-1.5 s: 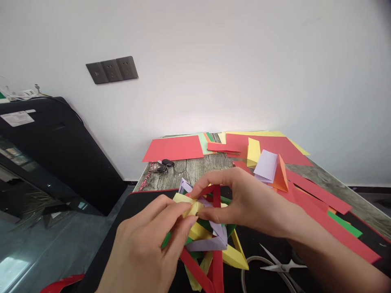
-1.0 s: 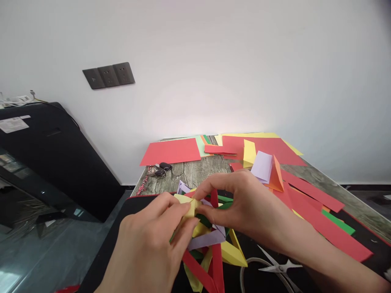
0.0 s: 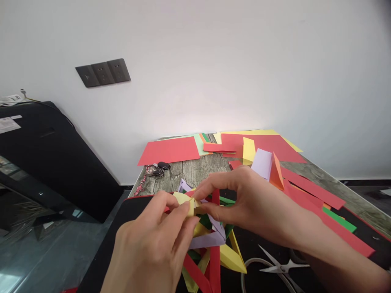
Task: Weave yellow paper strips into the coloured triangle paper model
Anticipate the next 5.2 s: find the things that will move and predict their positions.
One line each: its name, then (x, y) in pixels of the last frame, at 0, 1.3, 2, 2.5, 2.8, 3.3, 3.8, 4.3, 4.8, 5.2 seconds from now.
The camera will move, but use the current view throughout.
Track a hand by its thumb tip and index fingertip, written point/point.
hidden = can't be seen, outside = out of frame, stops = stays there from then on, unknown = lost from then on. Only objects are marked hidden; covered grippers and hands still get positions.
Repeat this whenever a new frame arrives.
multicoloured woven triangle paper model: (209, 238) (209, 235) (209, 234) (209, 234) (209, 234) (210, 235) (210, 234) (211, 235) (205, 240) (194, 263)
folded yellow paper strip: (187, 203) (185, 200) (185, 200) (184, 199) (183, 201) (183, 200) (184, 199) (184, 199) (185, 200) (180, 224)
left hand: (184, 212)/(198, 223) (190, 225)/(198, 215) (193, 227)/(196, 215) (193, 226)/(194, 206) (194, 227)/(193, 206) (195, 225)/(194, 205) (193, 226)/(192, 204) (195, 224)/(194, 203) (184, 215)/(197, 217) (183, 207)/(190, 231)
right hand: (203, 206)/(194, 210) (198, 203)/(197, 206) (195, 205)/(191, 203) (195, 204)/(189, 202) (193, 204)/(188, 203) (197, 200)/(189, 202) (196, 200)/(189, 200) (197, 200)/(191, 203) (202, 202)/(190, 205) (195, 231)/(182, 210)

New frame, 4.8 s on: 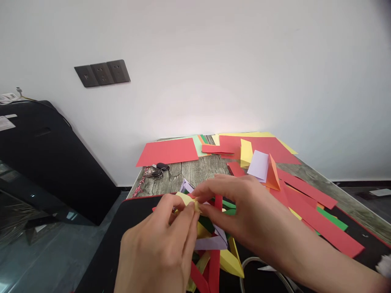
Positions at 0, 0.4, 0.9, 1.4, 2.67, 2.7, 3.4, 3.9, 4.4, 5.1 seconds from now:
multicoloured woven triangle paper model: (208, 239) (197, 262) (201, 250) (199, 247) (204, 243) (205, 243) (203, 287) (193, 284) (188, 288) (209, 237)
folded yellow paper strip: (187, 200) (183, 223) (177, 262) (175, 262) (174, 263) (175, 263) outside outside outside (174, 247)
left hand: (187, 215)/(199, 217) (186, 207)/(193, 231) (191, 205)/(199, 222) (189, 205)/(196, 225) (195, 205)/(200, 220) (195, 205)/(200, 218) (193, 207)/(188, 230) (191, 206)/(186, 230) (187, 215)/(179, 227) (210, 194)/(206, 196)
right hand: (204, 203)/(192, 205) (198, 230)/(184, 210) (213, 217)/(193, 181) (210, 215)/(190, 181) (314, 187)/(334, 245) (316, 189)/(342, 255) unknown

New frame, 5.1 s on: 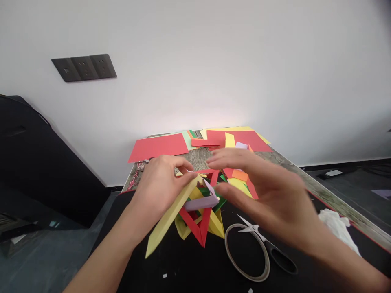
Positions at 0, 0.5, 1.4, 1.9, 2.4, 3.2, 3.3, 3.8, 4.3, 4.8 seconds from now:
multicoloured woven triangle paper model: (198, 205) (201, 191) (191, 190) (192, 199) (190, 199) (185, 201) (185, 200) (185, 202) (185, 205) (186, 206)
folded yellow paper strip: (171, 216) (187, 190) (198, 157) (203, 174) (198, 177) (189, 178) (191, 179) (186, 185) (190, 198) (185, 198)
left hand: (198, 172)/(194, 176) (155, 177)/(154, 170) (180, 173)/(184, 170) (185, 191)/(185, 192) (177, 193)/(172, 208) (163, 197)/(176, 208) (163, 200)/(177, 210) (168, 195)/(180, 199) (166, 203)/(171, 220) (165, 200)/(177, 207)
right hand: (211, 191)/(204, 174) (205, 192)/(195, 165) (201, 178)/(201, 169) (203, 192)/(200, 175) (199, 195)/(198, 176) (198, 201)/(193, 172) (197, 204)/(188, 169) (190, 223)/(174, 178) (192, 219)/(180, 196) (193, 200)/(177, 192)

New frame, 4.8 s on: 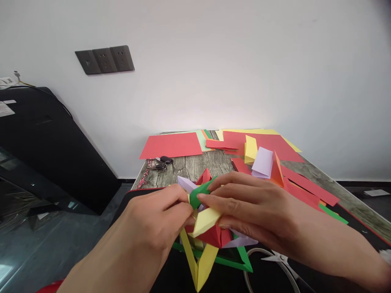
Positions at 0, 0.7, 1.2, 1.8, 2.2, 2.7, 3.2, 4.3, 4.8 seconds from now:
multicoloured woven triangle paper model: (209, 230) (208, 228) (200, 215) (199, 218) (199, 217) (199, 218) (199, 218) (200, 216) (199, 213)
folded yellow paper strip: (209, 220) (211, 215) (199, 195) (199, 201) (199, 196) (201, 205) (203, 201) (205, 198) (206, 192)
left hand: (183, 217)/(196, 227) (177, 215)/(195, 221) (180, 194)/(182, 207) (181, 193)/(179, 209) (178, 193)/(177, 209) (181, 195)/(180, 210) (181, 193)/(181, 207) (184, 213)/(183, 213) (187, 199)/(195, 189)
right hand: (220, 224)/(198, 209) (222, 227)/(209, 210) (243, 193)/(234, 188) (234, 197)/(231, 193) (235, 195)/(232, 189) (230, 198)/(228, 191) (233, 197)/(231, 191) (234, 197)/(234, 192) (234, 196)/(233, 194)

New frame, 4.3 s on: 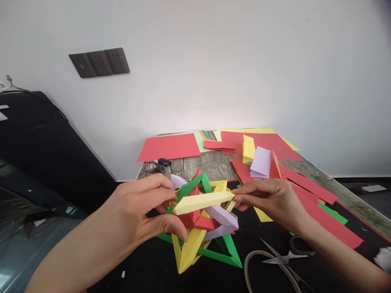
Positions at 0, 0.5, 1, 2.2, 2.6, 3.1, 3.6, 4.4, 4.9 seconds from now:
folded yellow paper strip: (203, 202) (203, 196) (203, 194) (205, 195) (205, 195) (204, 195) (210, 192) (203, 207) (206, 204)
left hand: (181, 219)/(180, 219) (183, 205)/(192, 194) (182, 203)/(191, 195) (184, 205)/(195, 197) (184, 207)/(196, 200) (185, 206)/(198, 199) (180, 199)/(198, 183) (173, 195)/(179, 209) (176, 209)/(183, 209)

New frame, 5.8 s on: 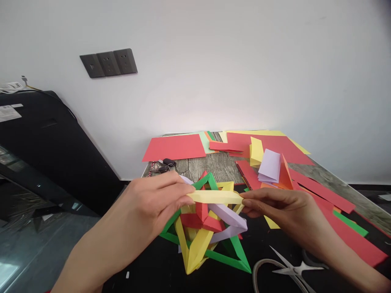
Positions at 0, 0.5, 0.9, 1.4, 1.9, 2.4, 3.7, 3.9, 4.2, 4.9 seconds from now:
left hand: (188, 200)/(196, 199) (188, 195)/(195, 196) (187, 191)/(193, 198) (177, 186)/(197, 193) (184, 185)/(190, 193) (184, 194)/(183, 205) (184, 195)/(186, 206) (184, 196)/(186, 206) (184, 199)/(192, 199) (184, 200)/(194, 199)
right hand: (241, 201)/(240, 200) (241, 201)/(240, 199) (243, 201)/(241, 199) (243, 201)/(242, 201) (244, 201)/(241, 201) (244, 203)/(241, 202) (242, 204)/(241, 202) (242, 204)/(239, 200) (244, 205)/(239, 200) (251, 196)/(245, 191)

